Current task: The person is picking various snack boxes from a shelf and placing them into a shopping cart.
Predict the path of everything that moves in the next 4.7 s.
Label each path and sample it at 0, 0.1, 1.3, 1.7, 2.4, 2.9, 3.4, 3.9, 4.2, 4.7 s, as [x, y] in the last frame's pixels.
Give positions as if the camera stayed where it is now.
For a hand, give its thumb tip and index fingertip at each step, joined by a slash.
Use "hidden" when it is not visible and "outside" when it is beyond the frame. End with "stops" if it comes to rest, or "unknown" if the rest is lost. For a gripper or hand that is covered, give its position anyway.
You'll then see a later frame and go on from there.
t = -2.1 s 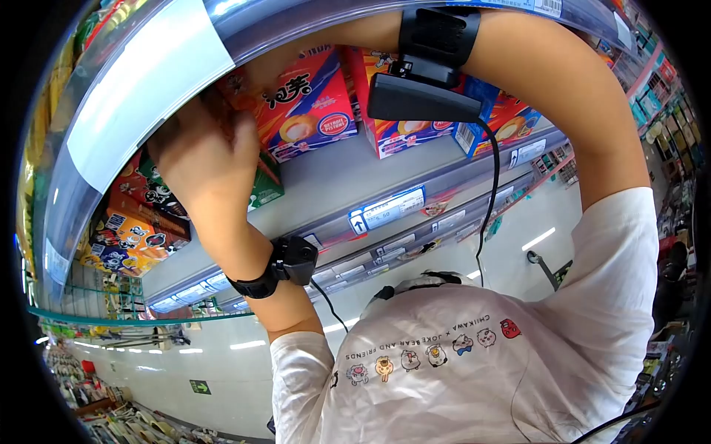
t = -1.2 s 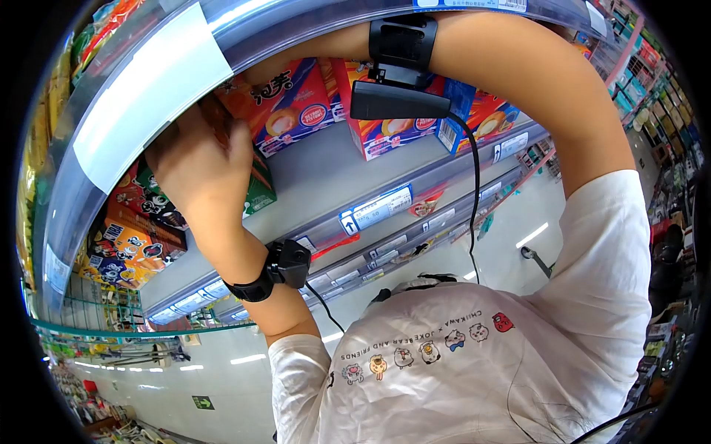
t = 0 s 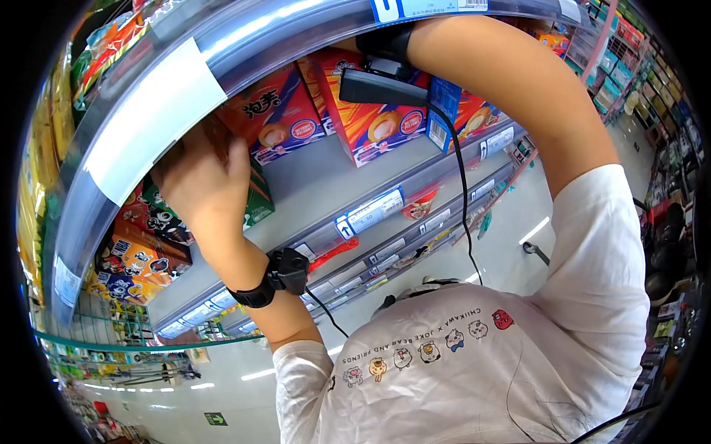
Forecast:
blue and red puff snack box: [461, 115] [461, 115] [461, 115] [461, 115] [461, 115] [461, 115] [461, 115] [461, 115] [461, 115] [449, 76]
left hand: [230, 139]/[186, 99] [232, 137]/[187, 99] [223, 135]/[201, 101] [225, 141]/[199, 103] [229, 130]/[210, 109] [236, 128]/[215, 102] [233, 130]/[213, 97] [233, 132]/[211, 102] [328, 162]/[323, 102] [446, 147]/[427, 135]
right hand: [270, 50]/[262, 36] [270, 50]/[262, 35] [316, 123]/[304, 106] [362, 97]/[315, 84] [313, 96]/[294, 81] [318, 91]/[298, 75] [320, 101]/[326, 89] [362, 203]/[340, 152] [492, 146]/[504, 120] [483, 124]/[492, 99]

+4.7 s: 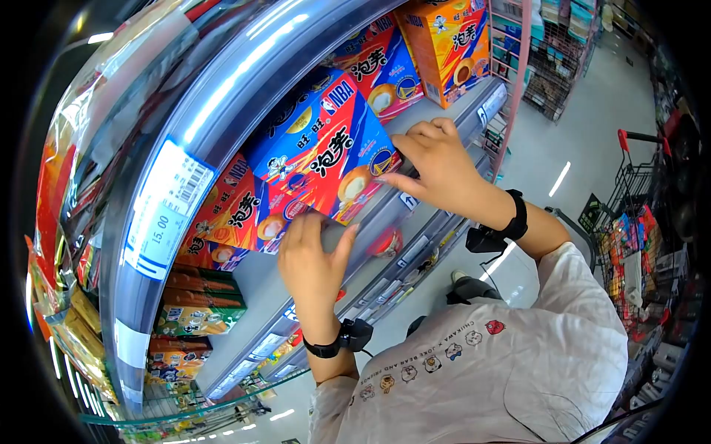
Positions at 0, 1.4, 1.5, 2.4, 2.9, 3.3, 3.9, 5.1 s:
left hand: [351, 229]/[326, 225] [330, 218]/[316, 206] [331, 219]/[316, 205] [328, 219]/[313, 207] [439, 285]/[443, 275] [640, 361]/[641, 339] unknown
right hand: [390, 180]/[392, 143] [398, 127]/[405, 89] [397, 129]/[404, 89] [408, 136]/[400, 111] [483, 302]/[480, 290] [647, 366]/[652, 349] unknown

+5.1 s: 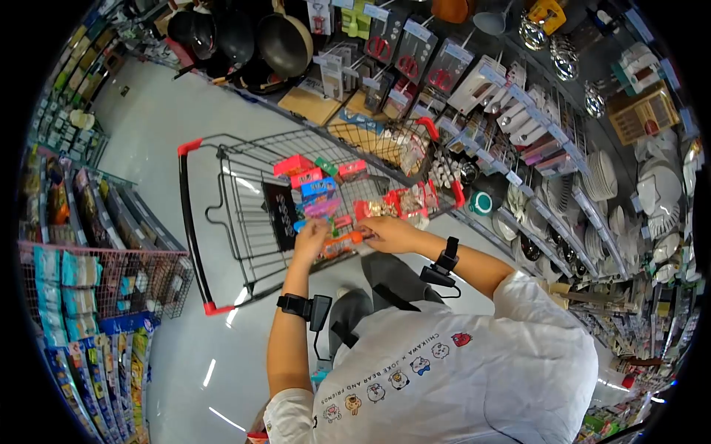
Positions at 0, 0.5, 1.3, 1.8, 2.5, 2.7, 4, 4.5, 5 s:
red and black wafer roll box: [352, 171] [352, 171] [354, 174] [365, 185] [385, 336] [422, 418] outside outside outside
left hand: [325, 227]/[326, 225] [339, 188]/[338, 191] [351, 180]/[340, 178] [360, 184]/[355, 180] [436, 366]/[425, 370] [456, 436]/outside outside outside outside
right hand: [367, 242]/[359, 226] [374, 172]/[375, 165] [364, 170]/[360, 164] [385, 175]/[377, 171] [421, 333]/[410, 317] [444, 408]/[431, 407] outside outside outside

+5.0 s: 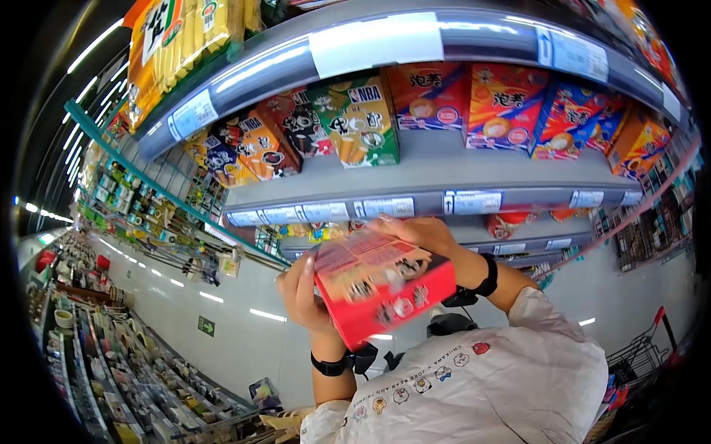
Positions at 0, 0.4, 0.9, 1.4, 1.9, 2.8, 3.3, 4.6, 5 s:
red and black wafer roll box: [380, 281] [322, 217] [305, 190] [292, 152] [300, 149] [309, 140] [311, 138] [302, 123] [303, 130]
left hand: [335, 271]/[309, 259] [298, 212]/[267, 198] [280, 189]/[266, 164] [274, 171]/[267, 164] [283, 169]/[269, 158] [289, 163]/[280, 158] [291, 165]/[283, 153] [309, 171]/[308, 146] [298, 175]/[295, 150]
right hand: [385, 267]/[380, 217] [330, 204]/[332, 161] [321, 189]/[321, 148] [325, 179]/[332, 142] [329, 177]/[333, 153] [323, 202]/[309, 177] [379, 155]/[397, 113] stops

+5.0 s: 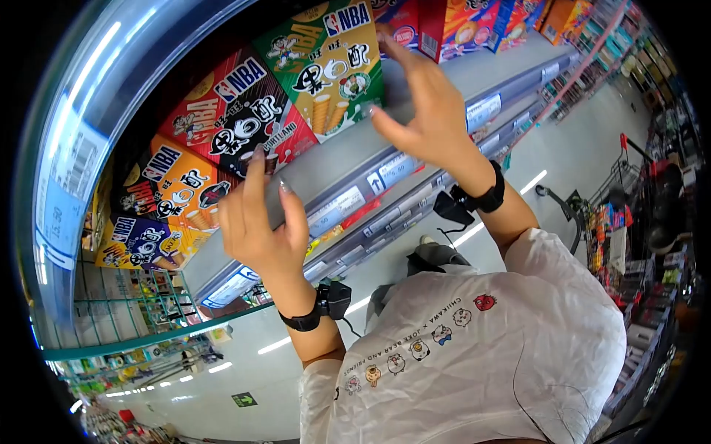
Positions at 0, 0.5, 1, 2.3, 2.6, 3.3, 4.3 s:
left hand: [276, 189]/[256, 154] [419, 270]/[426, 256] [525, 255]/[526, 259] [618, 214]/[615, 221] [637, 238]/[635, 243] [600, 266]/[595, 263] [627, 272]/[618, 267]
right hand: [375, 107]/[394, 42] [452, 238]/[457, 205] [561, 262]/[552, 256] [631, 248]/[625, 245] [642, 269]/[638, 266] [607, 276]/[600, 272] [621, 278]/[611, 278]

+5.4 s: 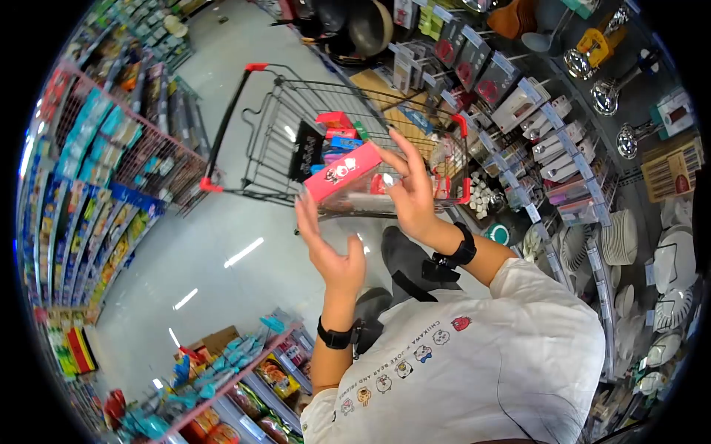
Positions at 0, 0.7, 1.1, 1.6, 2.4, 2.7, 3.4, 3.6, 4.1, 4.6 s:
red and black wafer roll box: [348, 180] [433, 320] [460, 342] [422, 430] [358, 366] [319, 310] [319, 351] [333, 372] [350, 414] [348, 414]
white cloth: [372, 203] [372, 203] [372, 203] [372, 203] [372, 203] [372, 203] [349, 192] [313, 290] [300, 442] outside
left hand: [350, 234]/[298, 198] [426, 397]/[344, 352] outside/[393, 396] outside [335, 397]/[340, 369] [294, 340]/[303, 314] [302, 376]/[311, 355] [322, 395]/[332, 377] outside/[314, 420] [336, 440]/[295, 432]
right hand: [386, 181]/[397, 133] [489, 330]/[460, 266] [499, 329]/[451, 310] [445, 431]/[393, 431] [372, 359]/[344, 342] [342, 236]/[327, 218] [360, 195]/[353, 199] [320, 269]/[313, 278] outside/[310, 437] outside

